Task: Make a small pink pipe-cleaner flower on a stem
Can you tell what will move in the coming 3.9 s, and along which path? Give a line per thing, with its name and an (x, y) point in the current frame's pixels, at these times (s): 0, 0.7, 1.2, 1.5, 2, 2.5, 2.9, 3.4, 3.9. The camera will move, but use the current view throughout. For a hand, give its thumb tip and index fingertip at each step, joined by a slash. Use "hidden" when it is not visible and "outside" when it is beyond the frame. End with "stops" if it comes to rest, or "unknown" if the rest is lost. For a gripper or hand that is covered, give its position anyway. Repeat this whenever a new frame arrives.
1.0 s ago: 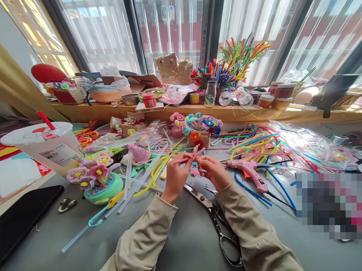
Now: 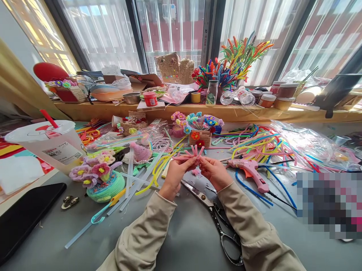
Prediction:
pink pipe-cleaner flower: (196, 154) (197, 156) (196, 155) (194, 154) (195, 152) (199, 157) (199, 161) (194, 156) (190, 154)
left hand: (197, 159)/(198, 158) (197, 159)/(198, 160) (199, 161)/(198, 159) (197, 162)/(198, 158) (194, 157)/(190, 153) (200, 164)/(193, 157) (198, 166)/(191, 158) (195, 161)/(187, 155) (191, 158)/(184, 154)

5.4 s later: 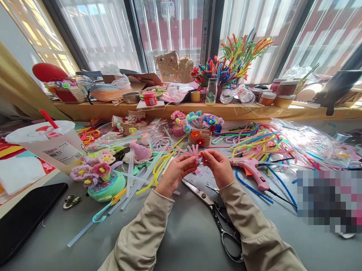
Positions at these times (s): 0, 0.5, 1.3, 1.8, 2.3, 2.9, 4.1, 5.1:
right hand: (205, 154)/(201, 154) (202, 156)/(202, 155) (201, 159)/(198, 156) (199, 162)/(195, 161) (200, 158)/(197, 157) (198, 158)/(198, 161) (201, 157)/(198, 155) (198, 159)/(198, 162)

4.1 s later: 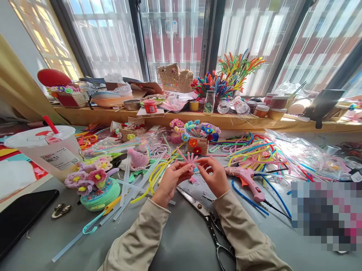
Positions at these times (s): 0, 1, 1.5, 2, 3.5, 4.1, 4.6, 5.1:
left hand: (191, 166)/(191, 166) (192, 165)/(191, 166) (192, 167)/(194, 167) (194, 168)/(193, 170) (194, 169)/(193, 169) (196, 170)/(198, 170) (194, 167)/(195, 169) (196, 168)/(195, 177)
right hand: (198, 166)/(195, 164) (196, 168)/(196, 170) (194, 168)/(195, 171) (195, 166)/(196, 170) (196, 168)/(193, 168) (198, 167)/(196, 173) stops

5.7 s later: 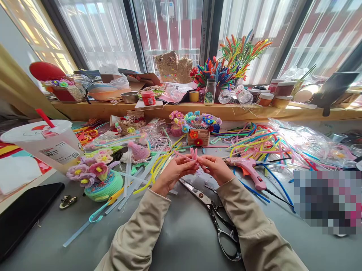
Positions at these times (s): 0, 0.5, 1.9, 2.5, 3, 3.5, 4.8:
pink pipe-cleaner flower: (194, 156) (192, 156) (192, 156) (196, 153) (197, 162) (199, 172) (198, 159)
left hand: (195, 163)/(197, 158) (194, 160)/(195, 158) (195, 161)/(195, 159) (195, 159)/(193, 158) (197, 163)/(194, 163) (198, 174)/(195, 174) (195, 163)/(196, 165)

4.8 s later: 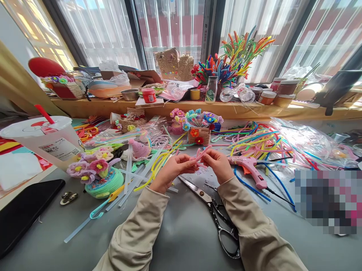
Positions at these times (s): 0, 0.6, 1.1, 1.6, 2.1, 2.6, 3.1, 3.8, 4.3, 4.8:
pink pipe-cleaner flower: (199, 157) (193, 153) (197, 153) (194, 152) (195, 151) stops
left hand: (196, 161)/(197, 163) (191, 156)/(193, 157) (195, 160)/(195, 161) (192, 156)/(192, 157) stops
right hand: (202, 154)/(201, 157) (200, 155)/(201, 150) (198, 155)/(199, 157) (198, 156)/(197, 154) (199, 156)/(197, 152) (199, 158)/(195, 156) (198, 159)/(192, 159) (198, 155)/(198, 156) stops

